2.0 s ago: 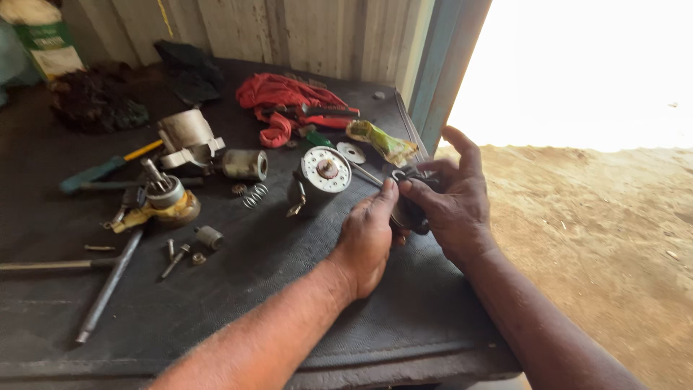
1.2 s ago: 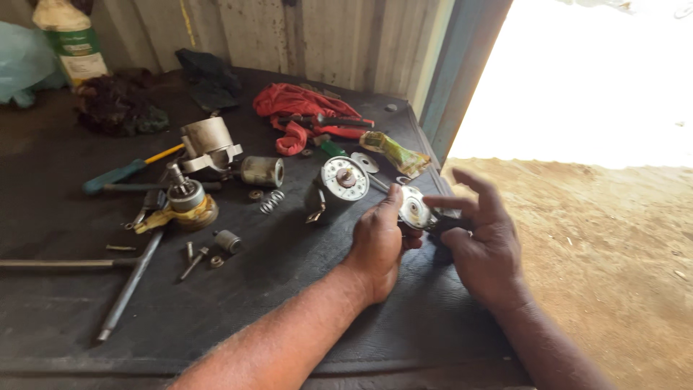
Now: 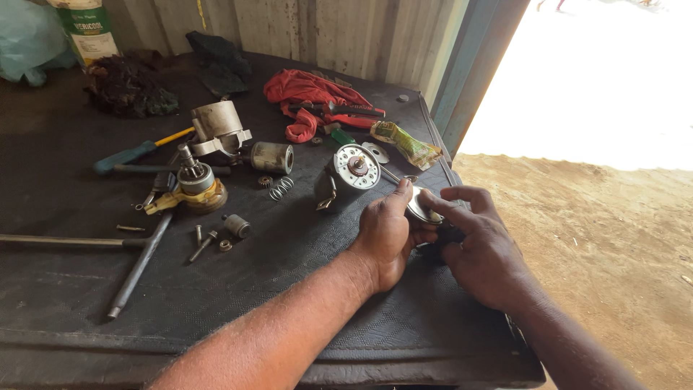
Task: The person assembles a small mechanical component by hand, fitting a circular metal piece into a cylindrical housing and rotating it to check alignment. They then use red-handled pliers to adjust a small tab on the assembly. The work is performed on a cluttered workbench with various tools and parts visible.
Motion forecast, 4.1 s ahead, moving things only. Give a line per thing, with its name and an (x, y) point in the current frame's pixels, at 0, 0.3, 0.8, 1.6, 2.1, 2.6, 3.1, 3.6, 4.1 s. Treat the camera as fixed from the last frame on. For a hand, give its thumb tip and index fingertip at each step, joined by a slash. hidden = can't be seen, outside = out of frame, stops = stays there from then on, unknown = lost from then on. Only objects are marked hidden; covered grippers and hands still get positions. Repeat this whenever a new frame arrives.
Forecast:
round metal end cap: (421, 205) (426, 210) (427, 209) (423, 206) (423, 202) (420, 201) (423, 204) (409, 224) (393, 233)
dark grey rag: (446, 236) (459, 229) (460, 230) (463, 220) (471, 209) (462, 208) (462, 211) (456, 208) (414, 201)
left hand: (402, 181)/(428, 196) (406, 181)/(434, 200) (410, 182)/(436, 204) (408, 181)/(432, 200) (409, 174)/(436, 191) (406, 176)/(428, 193) (406, 175)/(430, 195) (417, 187)/(422, 213) (419, 239)/(393, 222)
right hand: (451, 252)/(426, 195) (468, 249)/(424, 200) (477, 246)/(428, 207) (476, 234)/(430, 217) (473, 218)/(430, 203) (470, 230)/(426, 215) (476, 223)/(430, 217) (449, 217)/(458, 173) (439, 221)/(453, 172)

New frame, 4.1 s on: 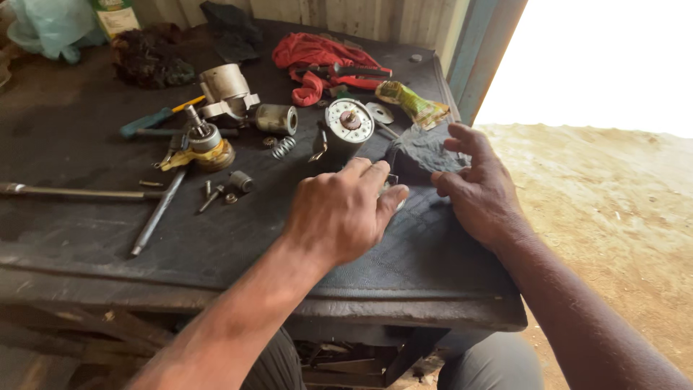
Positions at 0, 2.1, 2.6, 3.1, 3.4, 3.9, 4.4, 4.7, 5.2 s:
round metal end cap: (392, 191) (383, 199) (385, 202) (383, 212) (320, 130) (286, 95) (302, 106) (290, 104) (289, 100)
black cylindrical motor housing with perforated plate: (345, 128) (345, 128) (345, 128) (345, 128) (345, 128) (334, 108) (337, 96) (336, 93) (326, 90)
right hand: (437, 176)/(454, 127) (441, 184)/(458, 125) (431, 183)/(440, 119) (425, 167)/(430, 116) (383, 172)/(416, 85) (329, 148)/(352, 68) (328, 141)/(364, 60) (331, 145)/(358, 58) (370, 138)/(379, 62)

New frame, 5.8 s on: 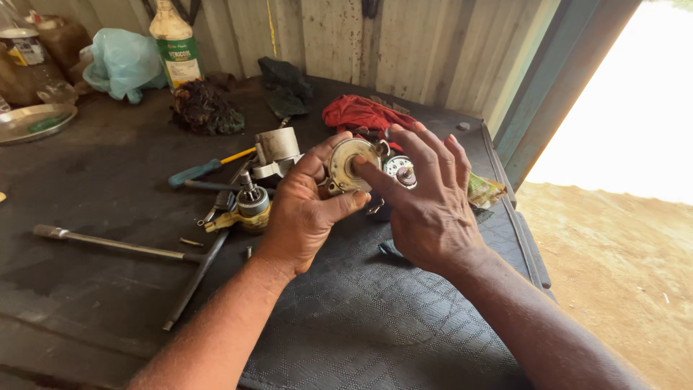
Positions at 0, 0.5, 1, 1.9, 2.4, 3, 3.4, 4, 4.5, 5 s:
round metal end cap: (354, 165) (366, 171) (383, 174) (401, 191) (475, 149) (441, 159) (445, 158) (437, 160) (413, 178) (415, 180)
left hand: (364, 195)/(352, 136) (368, 202)/(365, 142) (363, 194)/(364, 160) (354, 198)/(366, 158) (389, 241)/(361, 149) (405, 216)/(395, 157) (403, 225)/(398, 169) (409, 216)/(397, 162) (413, 219)/(396, 158) (413, 220)/(395, 156)
right hand: (404, 200)/(360, 167) (425, 164)/(405, 150) (427, 178)/(413, 161) (446, 181)/(393, 166) (494, 153)/(483, 145) (444, 167)/(445, 149) (449, 170)/(449, 148) (432, 181)/(443, 147) (413, 200)/(425, 164) (407, 201)/(422, 166)

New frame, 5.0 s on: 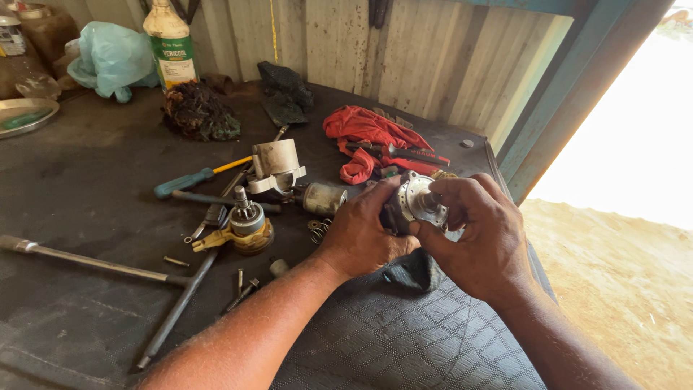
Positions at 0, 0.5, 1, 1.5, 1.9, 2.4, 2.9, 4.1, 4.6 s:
round metal end cap: (422, 202) (465, 175) (492, 170) (486, 178) (465, 189) (462, 187) (461, 188) (455, 186) (466, 183)
black cylindrical motor housing with perforated plate: (398, 209) (412, 205) (423, 208) (431, 215) (439, 208) (450, 219) (443, 217) (449, 218) (457, 222)
left hand: (420, 245)/(402, 176) (416, 242)/(403, 182) (416, 242)/(405, 186) (415, 245)/(408, 189) (414, 236)/(400, 177) (420, 244)/(411, 184) (424, 252)/(409, 187) (424, 255)/(412, 190) (427, 252)/(426, 189)
right hand: (415, 227)/(433, 189) (480, 191)/(473, 171) (511, 181)/(501, 164) (489, 179)/(489, 176) (457, 193)/(467, 189) (452, 196)/(465, 186) (450, 198)/(465, 185) (445, 202)/(458, 183) (474, 194)/(469, 178)

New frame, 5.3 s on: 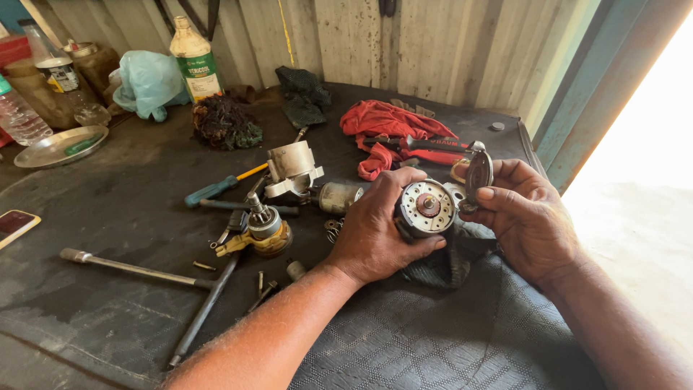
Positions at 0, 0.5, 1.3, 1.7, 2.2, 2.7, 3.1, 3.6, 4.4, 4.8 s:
round metal end cap: (478, 177) (476, 179) (500, 170) (502, 167) (465, 176) (437, 196) (437, 197) (440, 198) (449, 186) (462, 171)
right hand: (485, 189)/(482, 170) (484, 192)/(479, 171) (529, 165)/(495, 150) (519, 174)/(503, 149) (466, 209)/(477, 150) (428, 233)/(455, 149) (429, 233)/(459, 156) (435, 236)/(454, 150) (433, 224)/(472, 137) (442, 209)/(499, 129)

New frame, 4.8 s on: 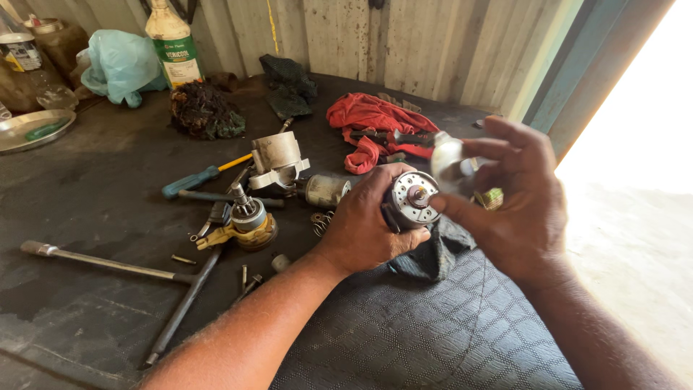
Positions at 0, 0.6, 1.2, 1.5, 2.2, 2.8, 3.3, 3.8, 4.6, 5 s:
round metal end cap: (452, 165) (457, 165) (452, 175) (445, 177) (446, 178) (440, 181) stops
black cylindrical motor housing with perforated plate: (412, 200) (409, 199) (416, 230) (411, 222) (410, 222) (407, 222) (400, 223) (402, 227) (414, 227) (411, 223)
left hand: (426, 235)/(409, 173) (423, 234)/(406, 168) (418, 255)/(421, 193) (418, 252)/(414, 184) (416, 249)/(409, 186) (411, 252)/(409, 184) (411, 253)/(403, 186) (408, 257)/(408, 188) (415, 249)/(417, 185) (416, 250)/(414, 184)
right hand: (431, 202)/(488, 124) (436, 196)/(493, 131) (438, 188)/(481, 153) (432, 189)/(468, 157) (439, 192)/(469, 161) (431, 201)/(462, 160) (430, 203)/(463, 161) (432, 210)/(462, 160) (437, 210)/(462, 156) (439, 210)/(462, 159)

